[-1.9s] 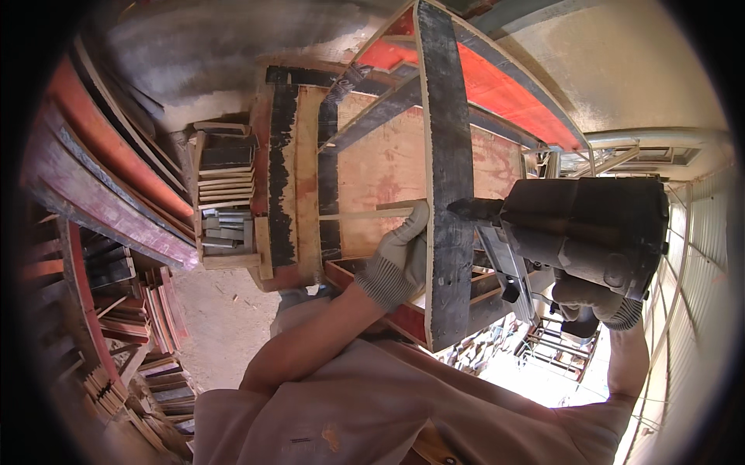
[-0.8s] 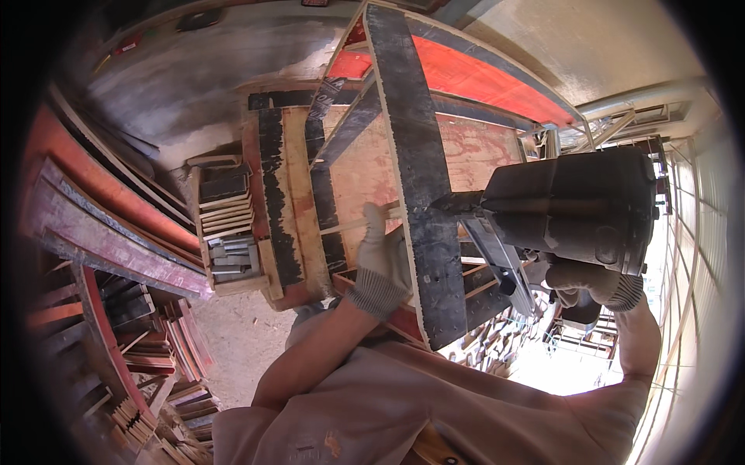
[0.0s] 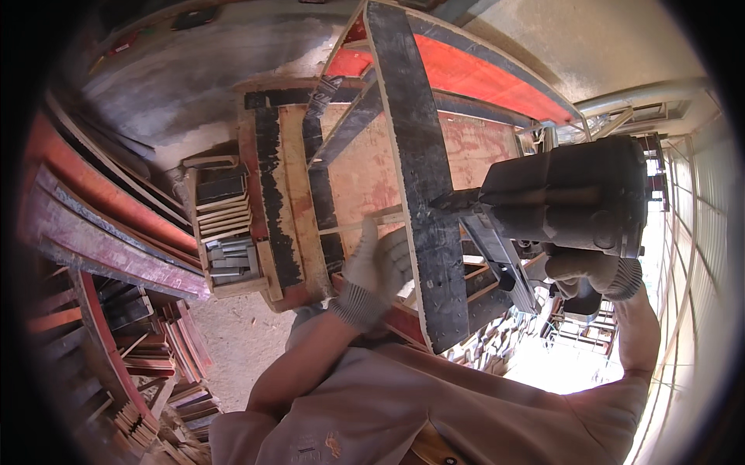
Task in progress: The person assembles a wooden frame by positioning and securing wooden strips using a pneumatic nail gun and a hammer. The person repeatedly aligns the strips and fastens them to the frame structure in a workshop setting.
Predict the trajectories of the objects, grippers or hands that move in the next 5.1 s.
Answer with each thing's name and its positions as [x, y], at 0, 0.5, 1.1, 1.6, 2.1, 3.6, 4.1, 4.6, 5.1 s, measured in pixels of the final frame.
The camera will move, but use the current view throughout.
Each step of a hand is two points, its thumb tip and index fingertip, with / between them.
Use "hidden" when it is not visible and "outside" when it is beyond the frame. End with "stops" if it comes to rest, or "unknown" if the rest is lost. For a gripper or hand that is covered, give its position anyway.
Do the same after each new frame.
black pneumatic nail gun: [554, 212] [564, 212] [534, 63] [523, 55] [519, 60] [607, 142] [507, 428] [435, 395] [409, 392]
left hand: [361, 218]/[414, 229] [334, 122]/[390, 130] [383, 73]/[420, 78] [382, 68]/[408, 72] [383, 74]/[403, 80] [415, 93]/[412, 74] [396, 80]/[390, 66] [460, 182]/[420, 157] [461, 183]/[423, 154]
right hand: [552, 273]/[557, 269] [552, 266]/[556, 252] [544, 108]/[557, 113] [531, 99]/[543, 101] [530, 104]/[501, 98] [601, 193]/[589, 185] [493, 424]/[484, 426] [415, 404]/[410, 409] [389, 402]/[382, 414]

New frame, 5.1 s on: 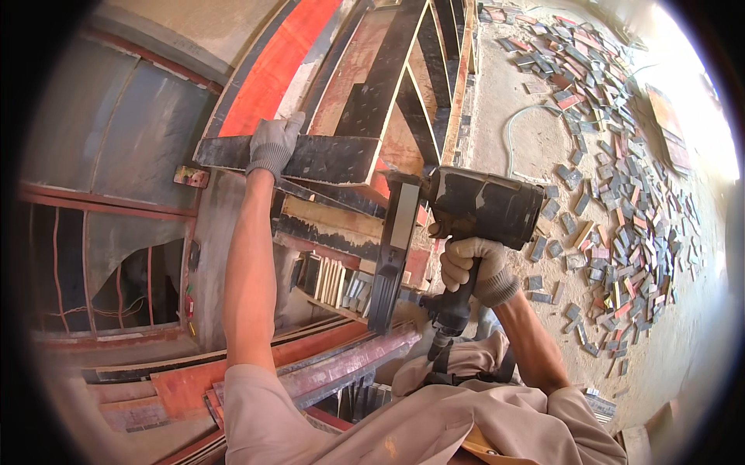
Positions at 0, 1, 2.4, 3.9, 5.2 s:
black pneumatic nail gun: [466, 221] [344, 291] [367, 278] [423, 266] [510, 214]
left hand: [302, 115]/[286, 138] [319, 102]/[309, 117] [321, 100]/[315, 105] [283, 104]/[287, 96] [256, 137]/[261, 151]
right hand: [459, 249]/[475, 264] [394, 288]/[401, 253] [409, 289]/[418, 252] [431, 285]/[438, 263] [495, 248]/[495, 232]

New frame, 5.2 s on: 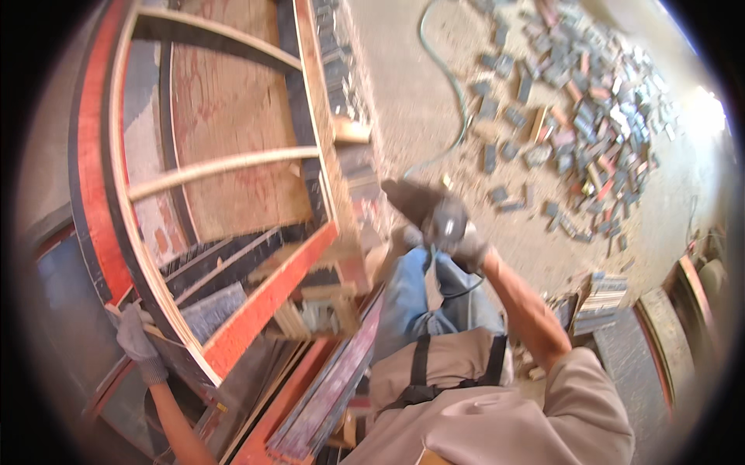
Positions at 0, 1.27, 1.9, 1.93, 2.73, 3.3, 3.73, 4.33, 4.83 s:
black pneumatic nail gun: [431, 214] outside outside outside outside stops
right hand: [429, 241]/[422, 220] outside outside outside outside unknown

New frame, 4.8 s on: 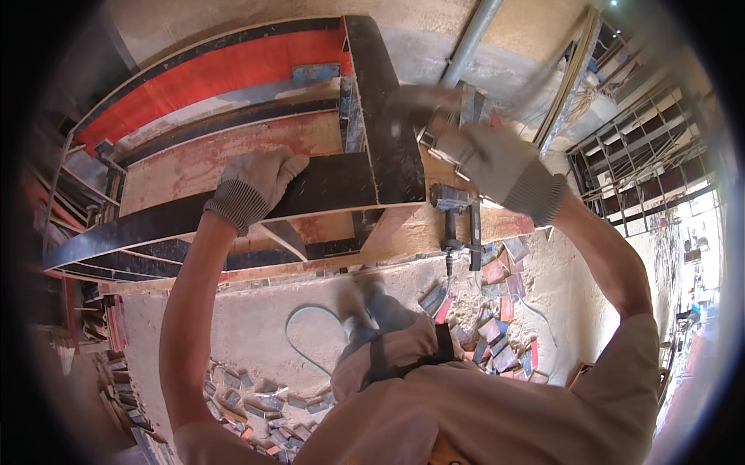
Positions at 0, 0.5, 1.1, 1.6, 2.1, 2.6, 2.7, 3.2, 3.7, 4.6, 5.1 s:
claw hammer with wooden handle: [431, 116] [417, 141] [515, 104] [410, 136] [278, 170] [379, 69] [336, 171] [443, 160] [457, 178] [274, 195] [221, 111]
left hand: [306, 158]/[287, 163] [305, 156]/[282, 168] [305, 156]/[282, 163] [226, 145]/[217, 161] [222, 142]/[215, 158] [231, 146]/[221, 158] [232, 147]/[223, 156] [238, 157]/[230, 155] [338, 160]/[318, 151] [177, 173]/[172, 179] [189, 181]/[188, 179]
right hand: [444, 141]/[455, 146] [435, 147]/[449, 166] [489, 164]/[496, 154] [433, 170]/[433, 174] [291, 189]/[317, 163] [360, 143]/[382, 133] [347, 174]/[379, 164] [452, 186]/[472, 180] [460, 202]/[475, 202] [284, 202]/[300, 178] [232, 135]/[236, 118]

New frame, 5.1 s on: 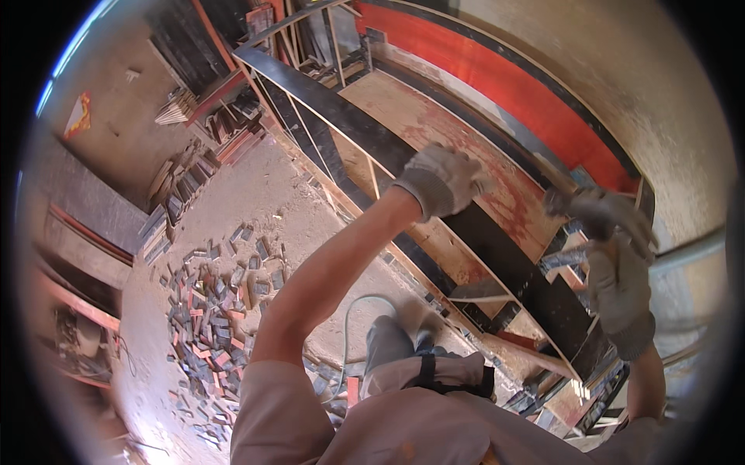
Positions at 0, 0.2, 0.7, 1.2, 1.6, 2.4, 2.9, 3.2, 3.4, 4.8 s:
claw hammer with wooden handle: [598, 223] [597, 96] [397, 127] [273, 9] [266, 4] [269, 21] [269, 10] [266, 14] [265, 24] [282, 33]
left hand: [479, 181]/[473, 172] [427, 136]/[427, 129] [361, 90]/[365, 83] [318, 64]/[318, 68] [294, 58]/[291, 61] [291, 51]/[291, 59] [292, 51]/[290, 60] [292, 49]/[290, 59] [292, 48]/[289, 58] [294, 55]/[296, 60]
right hand: [594, 254]/[593, 232] [594, 155]/[576, 150] [394, 133]/[409, 125] [272, 13]/[282, 21] [265, 7]/[274, 10] [267, 24]/[275, 23] [262, 23]/[271, 21] [261, 23]/[271, 22] [265, 26]/[273, 24] [281, 38]/[284, 35]

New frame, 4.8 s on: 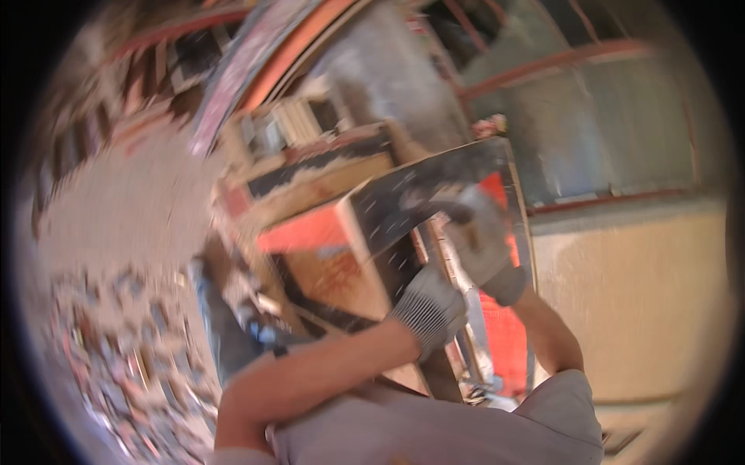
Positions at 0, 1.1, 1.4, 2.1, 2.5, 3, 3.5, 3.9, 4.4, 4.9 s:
claw hammer with wooden handle: [452, 209] [536, 175] [541, 166] [262, 179] [263, 191] [270, 219] [271, 216] [310, 149] [393, 165] [523, 368]
left hand: [454, 320]/[442, 315] [423, 320]/[428, 280] [436, 302]/[433, 284] [427, 260]/[459, 239] [414, 266]/[444, 252] [417, 274]/[438, 271] [416, 280]/[426, 281] [469, 311]/[451, 306] [434, 326]/[431, 298] [447, 348]/[442, 323]
right hand: [451, 238]/[453, 224] [526, 179]/[527, 189] [529, 164]/[532, 164] [264, 181]/[280, 189] [263, 194]/[277, 202] [268, 211]/[285, 216] [276, 217]/[293, 220] [325, 142]/[348, 156] [416, 171]/[436, 176] [521, 404]/[512, 395]

